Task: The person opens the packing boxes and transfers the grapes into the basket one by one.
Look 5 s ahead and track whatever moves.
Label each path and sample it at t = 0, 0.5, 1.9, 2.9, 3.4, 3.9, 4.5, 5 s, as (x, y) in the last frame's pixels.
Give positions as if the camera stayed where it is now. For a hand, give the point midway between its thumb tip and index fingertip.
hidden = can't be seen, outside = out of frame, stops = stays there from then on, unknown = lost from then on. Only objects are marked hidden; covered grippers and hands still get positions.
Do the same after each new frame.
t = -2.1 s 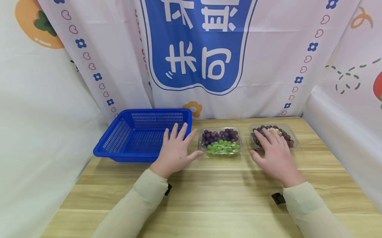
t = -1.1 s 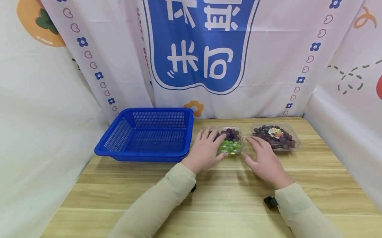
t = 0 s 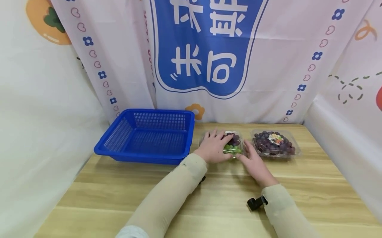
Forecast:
left hand: (228, 145) (227, 143) (227, 143) (216, 144) (215, 145) (215, 142) (225, 132) (226, 139)

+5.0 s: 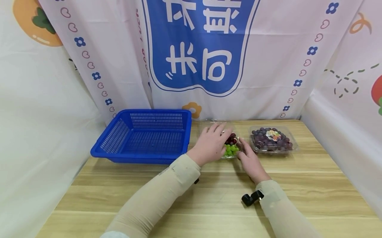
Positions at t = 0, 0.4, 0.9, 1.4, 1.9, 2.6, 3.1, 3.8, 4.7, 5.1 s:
bunch of green grapes: (228, 151) (228, 151) (228, 151) (228, 151) (229, 150) (228, 151) (228, 152) (227, 150) (223, 142) (221, 127)
left hand: (224, 138) (225, 142) (224, 146) (223, 146) (223, 149) (220, 153) (219, 157) (221, 150) (222, 139) (219, 119)

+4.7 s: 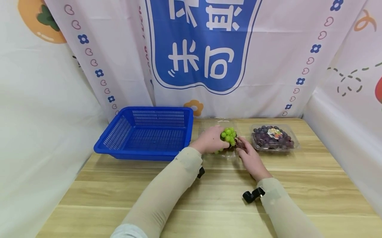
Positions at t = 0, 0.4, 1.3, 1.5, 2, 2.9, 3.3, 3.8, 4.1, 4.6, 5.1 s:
bunch of green grapes: (225, 139) (222, 124) (184, 110) (180, 112) (177, 112) (177, 120) (176, 129) (177, 131) (178, 132) (180, 136) (180, 136)
left hand: (223, 137) (221, 117) (183, 96) (178, 98) (174, 99) (175, 108) (173, 117) (174, 120) (176, 120) (191, 112) (214, 119)

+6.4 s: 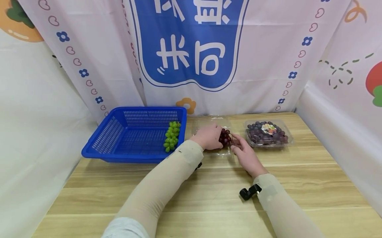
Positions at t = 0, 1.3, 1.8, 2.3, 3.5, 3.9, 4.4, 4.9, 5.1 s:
bunch of dark red grapes: (218, 138) (215, 139) (216, 139) (224, 124) (158, 93) (151, 107) (154, 124) (159, 137) (159, 136)
left hand: (217, 137) (217, 138) (216, 138) (221, 119) (146, 73) (146, 91) (151, 112) (158, 121) (158, 122)

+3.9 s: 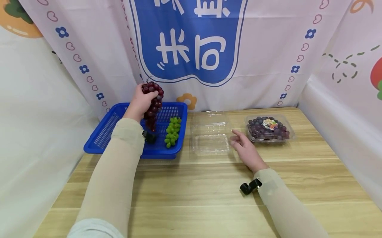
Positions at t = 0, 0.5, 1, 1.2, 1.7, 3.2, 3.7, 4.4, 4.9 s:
bunch of dark red grapes: (152, 103) (154, 121) (160, 133) stops
left hand: (146, 87) (151, 108) (159, 118) (159, 118) (159, 117) (264, 126) (274, 130) (271, 132) (271, 132)
right hand: (226, 135) (227, 135) (226, 135) (226, 135) (227, 134) (289, 127) (283, 132) stops

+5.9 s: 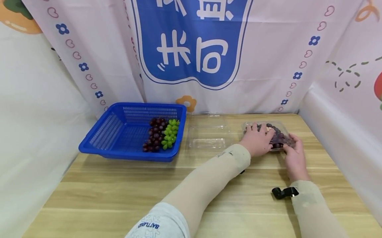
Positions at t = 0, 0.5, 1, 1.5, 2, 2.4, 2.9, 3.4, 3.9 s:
left hand: (268, 137) (266, 139) (259, 136) (257, 137) (258, 123) (258, 121) (266, 135) (264, 142) (263, 142)

